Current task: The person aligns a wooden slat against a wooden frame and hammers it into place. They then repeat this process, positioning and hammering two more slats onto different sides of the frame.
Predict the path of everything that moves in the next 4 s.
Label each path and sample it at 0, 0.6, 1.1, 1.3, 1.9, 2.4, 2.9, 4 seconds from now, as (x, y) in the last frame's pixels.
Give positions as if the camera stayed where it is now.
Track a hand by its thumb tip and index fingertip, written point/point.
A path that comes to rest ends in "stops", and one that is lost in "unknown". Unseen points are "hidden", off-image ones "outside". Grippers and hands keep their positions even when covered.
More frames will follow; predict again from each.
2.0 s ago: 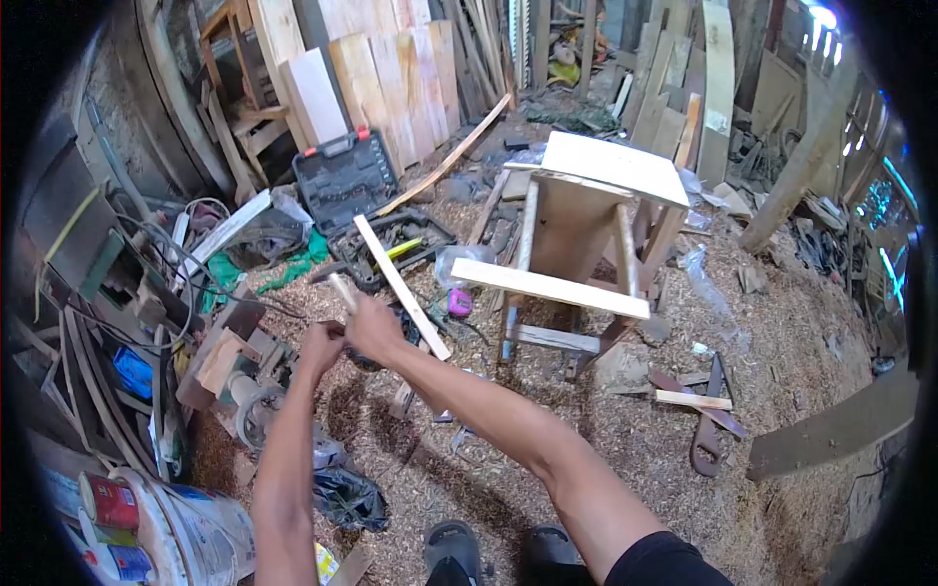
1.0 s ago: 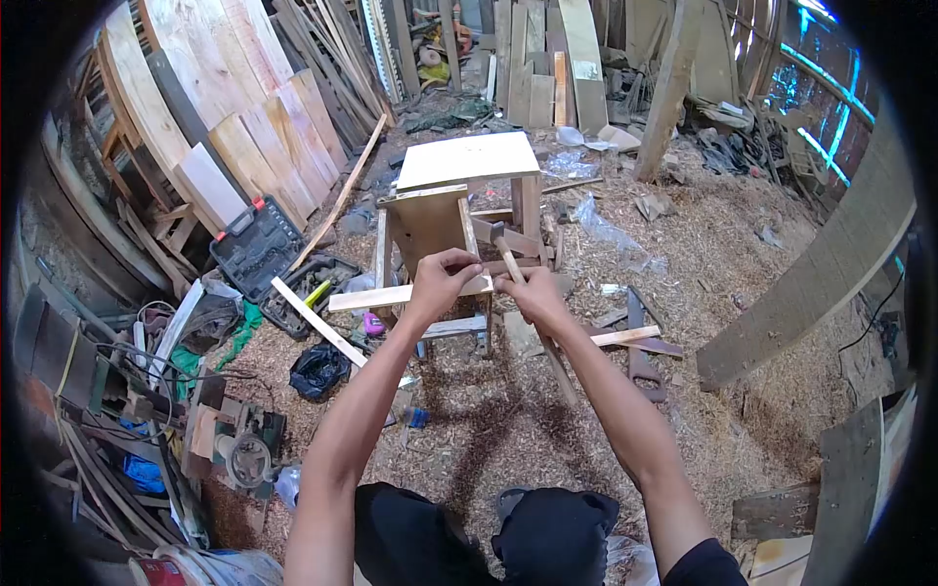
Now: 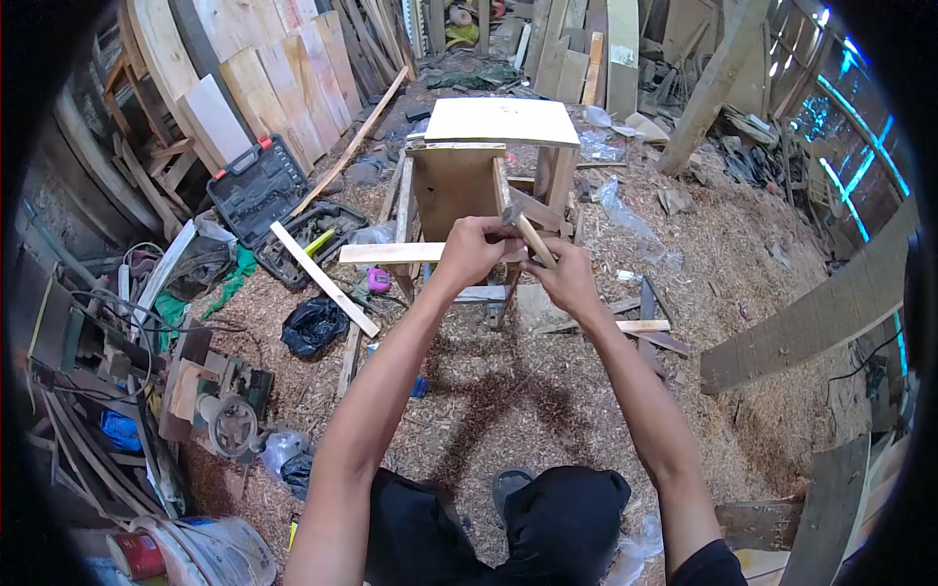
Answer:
wooden-handled hammer: (545, 256) (579, 268) (593, 276) (586, 280) (587, 280) (584, 282) (580, 286) (580, 289)
right hand: (526, 268)/(531, 244) (561, 255)/(553, 241) (576, 268)/(573, 256) (569, 272)/(569, 254) (572, 276)/(577, 256) (569, 278)/(574, 262) (567, 284)/(570, 264) (570, 286)/(570, 264)

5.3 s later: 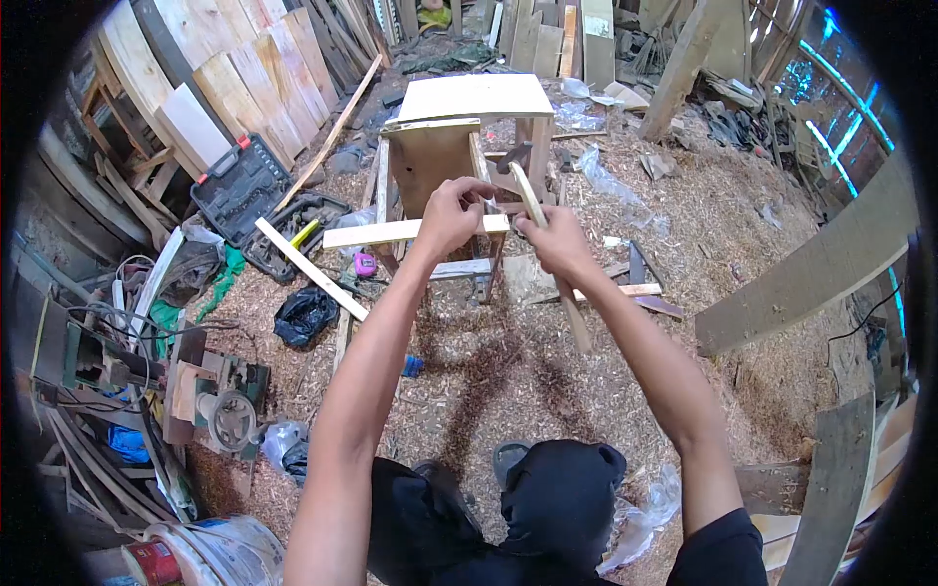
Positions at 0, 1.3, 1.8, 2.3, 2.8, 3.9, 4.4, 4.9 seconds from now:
wooden-handled hammer: (542, 227) (561, 240) (528, 237) (526, 236) (555, 228) stops
left hand: (479, 206)/(489, 190) (464, 205)/(450, 181) (485, 226)/(477, 209) (490, 228)/(474, 213) (468, 201)/(447, 181) (469, 205)/(453, 225) stops
right hand: (518, 219)/(524, 225) (538, 238)/(544, 225) (505, 230)/(514, 222) (505, 226)/(510, 221) (540, 222)/(549, 225) (545, 235)/(556, 248) (547, 221)/(557, 236) (543, 222)/(552, 233)

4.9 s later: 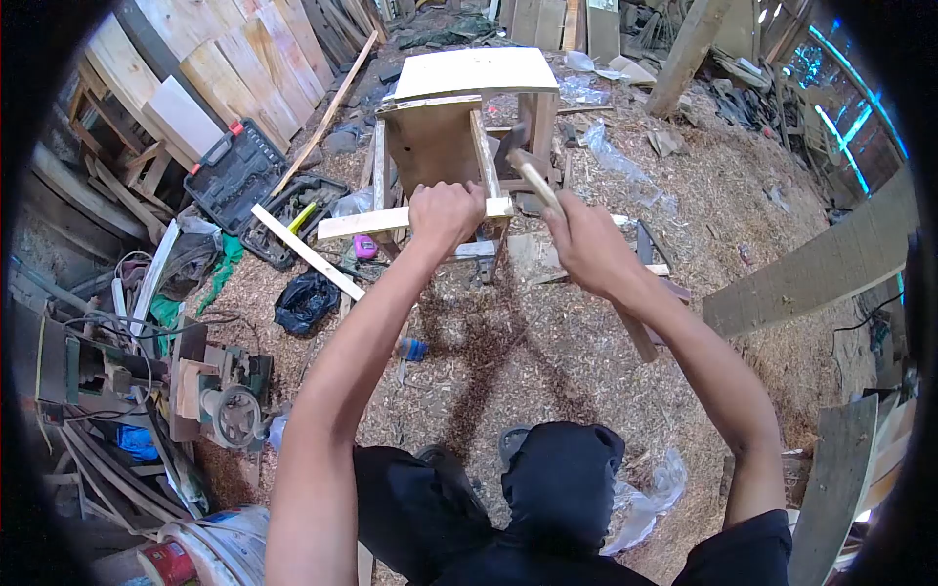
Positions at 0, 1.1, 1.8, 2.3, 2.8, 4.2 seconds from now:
wooden-handled hammer: (558, 214) (557, 229) (566, 212) (562, 219) (556, 249) (575, 213)
right hand: (551, 210)/(561, 220) (545, 225)/(557, 225) (558, 216)/(568, 226) (551, 216)/(561, 224) (543, 241)/(555, 241) (557, 206)/(557, 224)

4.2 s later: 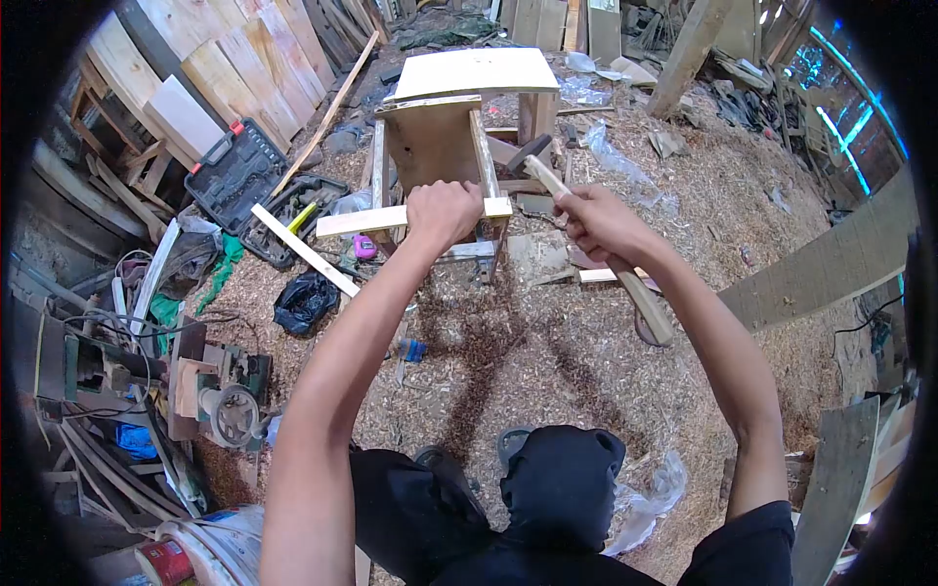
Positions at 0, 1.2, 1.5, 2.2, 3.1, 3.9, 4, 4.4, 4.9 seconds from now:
wooden-handled hammer: (575, 212) (576, 212) (535, 202) (526, 176) hidden outside outside outside outside
pale wooden slat: (413, 215) (414, 214) (410, 212) (397, 192) outside outside stops
wooden stool-like frame: (434, 170) (434, 170) (434, 170) (416, 137) outside outside stops
left hand: (470, 186)/(451, 210) (473, 190)/(453, 207) (458, 169)/(451, 176) (372, 151)/(351, 183) outside outside outside outside outside
right hand: (556, 205)/(557, 223) (555, 205)/(559, 211) (503, 201)/(522, 204) (489, 176)/(492, 171) unknown

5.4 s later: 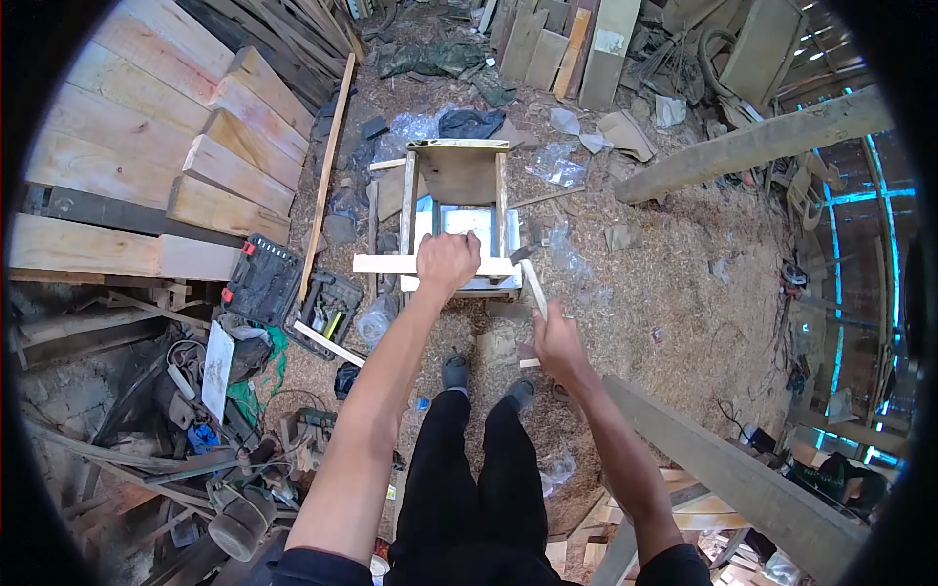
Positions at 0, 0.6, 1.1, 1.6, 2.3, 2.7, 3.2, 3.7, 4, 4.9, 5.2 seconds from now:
wooden-handled hammer: (542, 306) (542, 304) (555, 300) (557, 273) (570, 234) (574, 224) (573, 220) (561, 292) (556, 285) (544, 286) (556, 282)
right hand: (538, 311)/(545, 312) (541, 309)/(549, 310) (545, 304)/(551, 303) (549, 268)/(551, 269) (561, 239)/(560, 231) (556, 227)/(549, 217) (551, 221)/(550, 216) (561, 296)/(559, 271) (555, 299)/(556, 274) (553, 294)/(555, 263) (561, 294)/(567, 262)

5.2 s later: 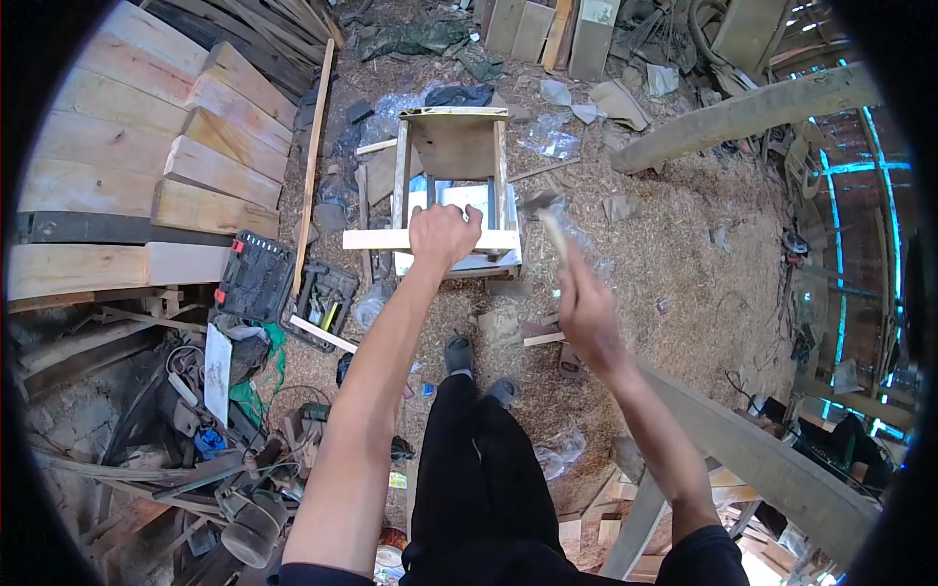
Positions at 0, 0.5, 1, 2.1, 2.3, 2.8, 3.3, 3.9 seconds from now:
wooden-handled hammer: (564, 256) (556, 272) (545, 282) (562, 250) (574, 228) (564, 239) (568, 243) (549, 265)
right hand: (570, 270)/(574, 234) (558, 283)/(557, 249) (552, 298)/(551, 262) (560, 256)/(549, 230) (573, 236)/(568, 208) (571, 236)/(562, 226) (570, 259)/(562, 232) (557, 277)/(552, 243)

